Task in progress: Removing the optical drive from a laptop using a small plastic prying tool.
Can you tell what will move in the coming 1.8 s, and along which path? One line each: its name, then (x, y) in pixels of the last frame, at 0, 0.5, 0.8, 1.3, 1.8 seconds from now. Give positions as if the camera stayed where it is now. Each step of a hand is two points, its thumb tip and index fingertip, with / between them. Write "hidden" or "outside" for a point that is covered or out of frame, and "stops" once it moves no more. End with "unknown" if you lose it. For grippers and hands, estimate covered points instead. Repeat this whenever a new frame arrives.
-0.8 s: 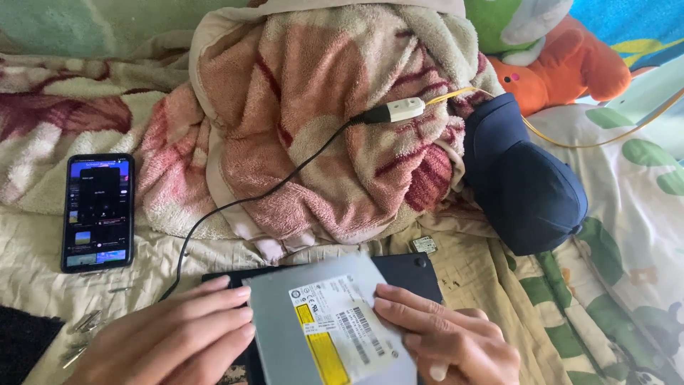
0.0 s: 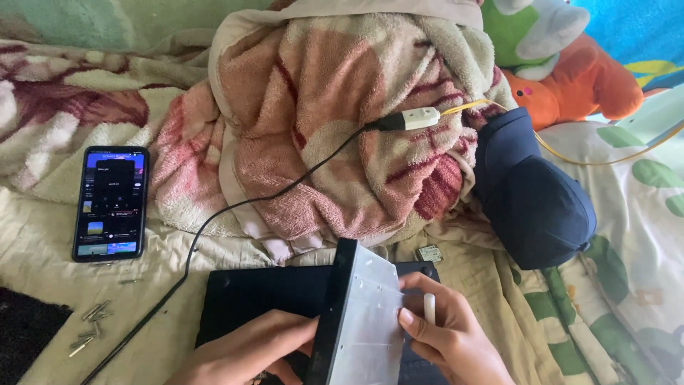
silver optical drive with black bezel: (361, 323) (368, 338) (348, 324) (329, 321) (334, 321)
small white plastic prying tool: (430, 309) (418, 316) (425, 314) (422, 324) (433, 329)
left hand: outside/(331, 321) outside/(347, 359) (304, 371)/(318, 313) (275, 332)/(288, 281) (277, 336)/(289, 271)
right hand: (396, 309)/(389, 294) (387, 321)/(381, 306) (392, 313)/(389, 297) (385, 321)/(391, 310) (392, 328)/(399, 314)

